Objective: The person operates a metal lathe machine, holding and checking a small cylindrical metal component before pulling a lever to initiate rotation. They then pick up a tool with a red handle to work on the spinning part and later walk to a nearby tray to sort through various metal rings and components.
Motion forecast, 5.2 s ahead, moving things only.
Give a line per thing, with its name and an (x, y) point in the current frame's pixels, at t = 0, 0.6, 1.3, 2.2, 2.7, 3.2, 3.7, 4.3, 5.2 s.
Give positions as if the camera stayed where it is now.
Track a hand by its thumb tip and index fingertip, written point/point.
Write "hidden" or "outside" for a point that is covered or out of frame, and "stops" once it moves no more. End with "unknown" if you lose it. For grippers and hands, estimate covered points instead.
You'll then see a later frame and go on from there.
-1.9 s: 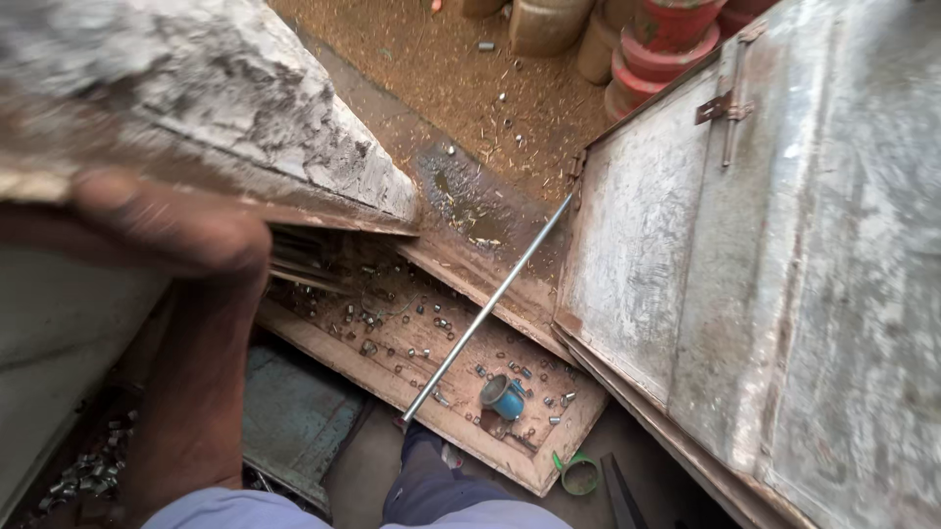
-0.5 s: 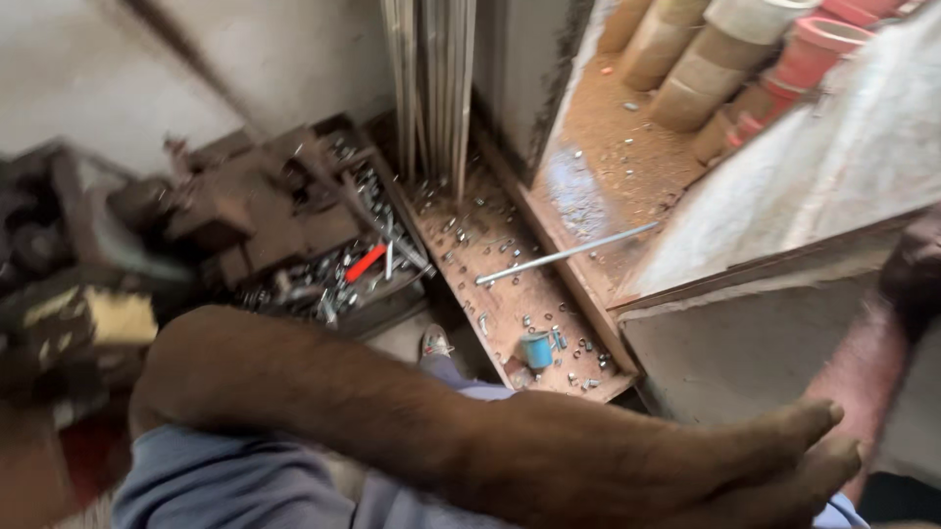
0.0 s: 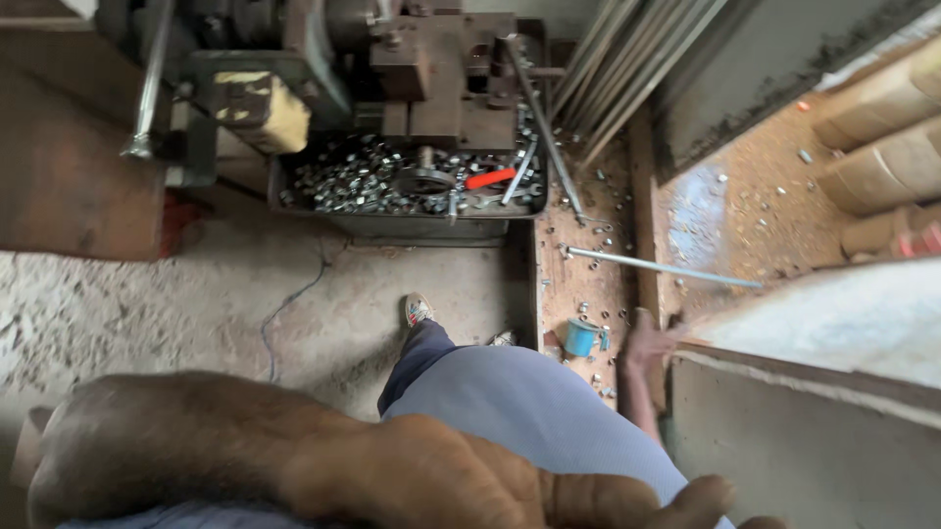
long steel lever with knob end: (151, 73) (151, 73) (151, 73) (191, 58) (179, 95) (172, 112) (168, 124) (172, 139) (159, 130)
lathe handwheel: (426, 179) (426, 179) (426, 179) (426, 179) (426, 179) (443, 213) (452, 232) (452, 235) (438, 217)
dark carriage lever with round hub: (545, 132) (545, 132) (569, 127) (562, 141) (556, 138) (542, 142) stops
left hand: (581, 499)/(634, 480) (211, 207)/(221, 196) (253, 254)/(263, 264) (121, 161)/(151, 165) (37, 190)/(56, 192) (40, 196)/(44, 202) (78, 212)/(53, 211) (22, 245)/(54, 235) (2, 215)/(44, 226)
right hand: (659, 290)/(698, 299) (589, 162)/(602, 161) (577, 188)/(587, 205) (554, 195)/(577, 210) (555, 178)/(574, 164) (464, 234)/(476, 224) (462, 262)/(460, 279) (473, 256)/(475, 258) (490, 219)/(474, 261)

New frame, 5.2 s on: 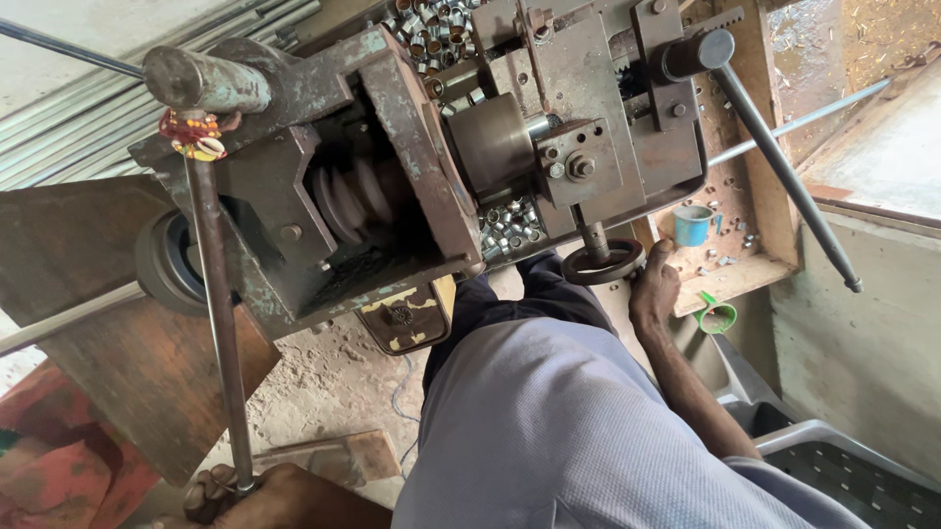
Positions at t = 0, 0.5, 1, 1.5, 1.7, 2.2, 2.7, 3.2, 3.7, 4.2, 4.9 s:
left hand: outside/(199, 500) (155, 527)/(194, 501) (154, 527)/(191, 502) (150, 519)/(196, 496) (154, 520)/(190, 497) (228, 470)/(193, 503) (151, 520)/(199, 496) (156, 505)/(194, 488) (150, 516)/(193, 497) (150, 511)/(201, 498) (154, 518)/(199, 495)
right hand: (667, 244)/(632, 276) (668, 239)/(638, 277) (673, 235)/(628, 263) (580, 274)/(578, 266) (621, 282)/(610, 285) (584, 260)/(585, 249) (582, 278)/(580, 269) (673, 236)/(641, 273) (670, 230)/(631, 252) (584, 265)/(580, 269) (574, 276)/(572, 270)

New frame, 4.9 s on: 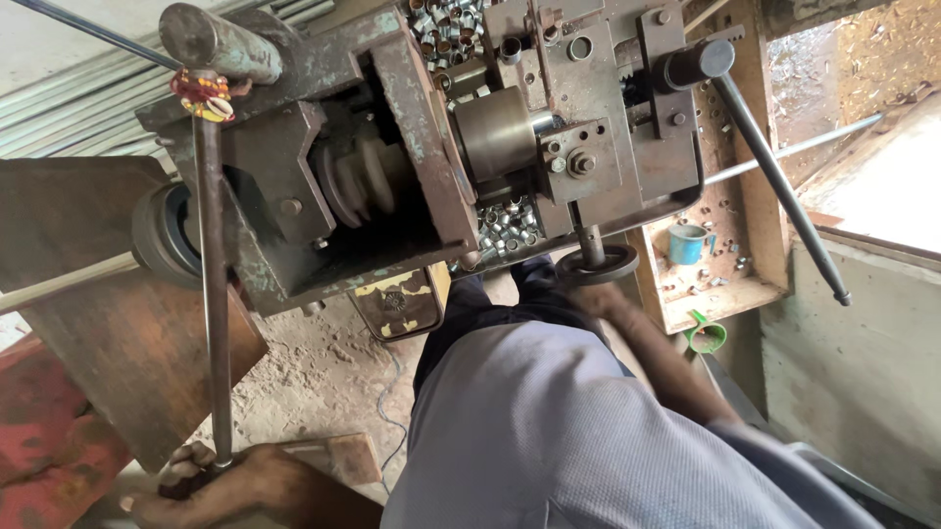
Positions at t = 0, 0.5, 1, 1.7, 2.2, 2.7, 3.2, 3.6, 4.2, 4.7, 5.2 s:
left hand: (128, 506)/(176, 486) (129, 505)/(168, 488) (130, 504)/(166, 485) (130, 502)/(166, 488) (135, 502)/(166, 483) (128, 504)/(154, 485) (127, 509)/(156, 489) (132, 502)/(169, 484) (129, 503)/(172, 488) (138, 510)/(143, 487) (163, 485)/(132, 482)
right hand: (565, 284)/(564, 278) (592, 286)/(582, 303) (660, 246)/(626, 269) (589, 276)/(581, 294) (571, 297)/(561, 298) (577, 294)/(578, 290) (626, 258)/(605, 278) (664, 241)/(633, 267) (587, 273)/(586, 289) (572, 299)/(566, 299) (571, 293)/(573, 299)

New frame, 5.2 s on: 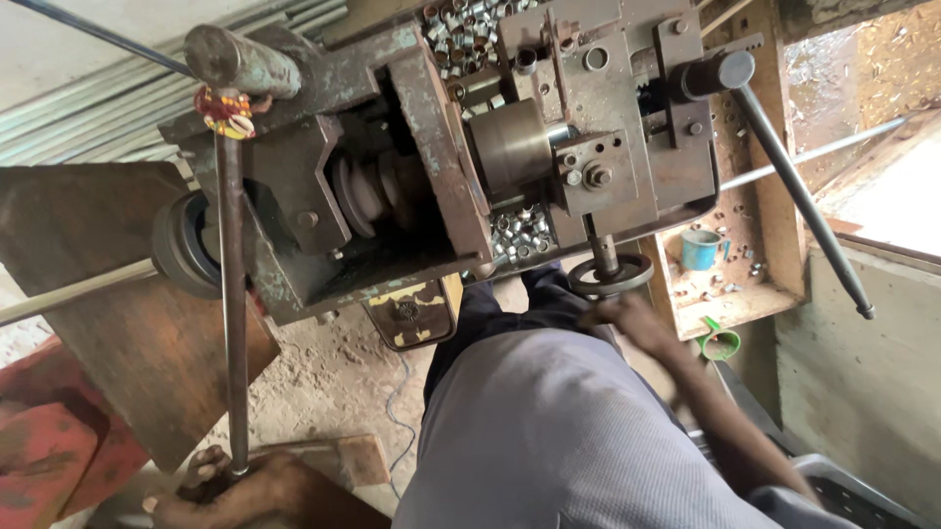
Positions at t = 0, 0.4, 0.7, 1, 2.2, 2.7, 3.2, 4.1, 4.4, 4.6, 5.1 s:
left hand: (191, 488)/(162, 483) (155, 498)/(195, 478) (157, 496)/(185, 477) (155, 494)/(190, 473) (182, 509)/(195, 480) (156, 504)/(196, 481) (160, 495)/(208, 482) (168, 489)/(183, 460) (181, 484)/(175, 462) (209, 468)/(176, 471) (159, 501)/(207, 476)
right hand: (589, 301)/(592, 306) (590, 307)/(586, 308) (686, 255)/(642, 267) (689, 251)/(651, 283) (600, 279)/(594, 271) (626, 285)/(617, 276) (680, 253)/(639, 263) (601, 288)/(603, 313) (638, 287)/(632, 289) (596, 297)/(603, 308) (615, 295)/(604, 292)

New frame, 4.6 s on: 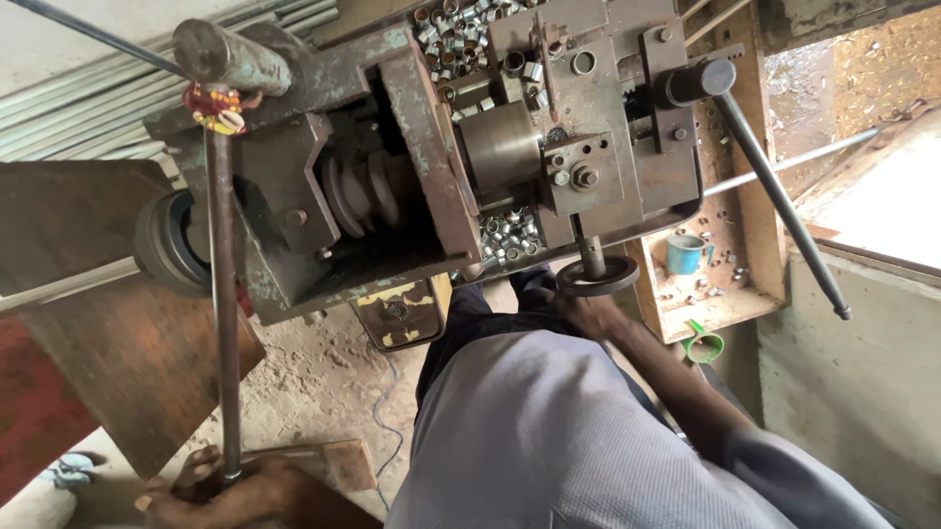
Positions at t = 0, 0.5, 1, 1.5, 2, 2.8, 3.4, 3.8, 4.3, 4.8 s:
left hand: (189, 480)/(154, 483) (137, 516)/(188, 488) (135, 508)/(186, 485) (146, 498)/(177, 468) (146, 492)/(161, 469) (178, 497)/(172, 495) (137, 510)/(192, 488) (137, 512)/(188, 484) (138, 514)/(195, 489) (131, 508)/(183, 488)
right hand: (582, 301)/(589, 312) (601, 299)/(590, 297) (642, 263)/(615, 279) (665, 253)/(631, 274) (609, 276)/(595, 299) (586, 283)/(581, 277) (588, 298)/(588, 312) (668, 252)/(626, 267) (666, 246)/(632, 256) (614, 276)/(609, 277)

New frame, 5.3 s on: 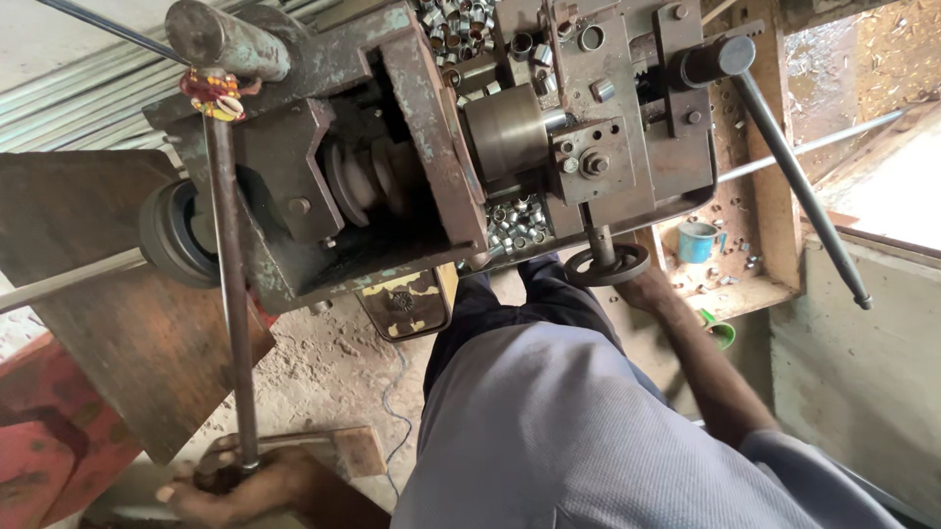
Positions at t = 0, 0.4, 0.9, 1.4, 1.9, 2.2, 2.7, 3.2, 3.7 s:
left hand: (204, 452)/(168, 489) (135, 493)/(180, 467) (138, 494)/(191, 469) (138, 493)/(190, 466) (140, 491)/(179, 459) (146, 492)/(179, 463) (141, 493)/(180, 461) (142, 498)/(188, 461) (145, 500)/(187, 463)
right hand: (597, 266)/(591, 265) (616, 273)/(606, 264) (673, 249)/(636, 260) (673, 241)/(629, 255) (568, 280)/(579, 285) (597, 298)/(591, 302) (575, 291)/(584, 299) (629, 275)/(613, 286) (679, 245)/(630, 259)

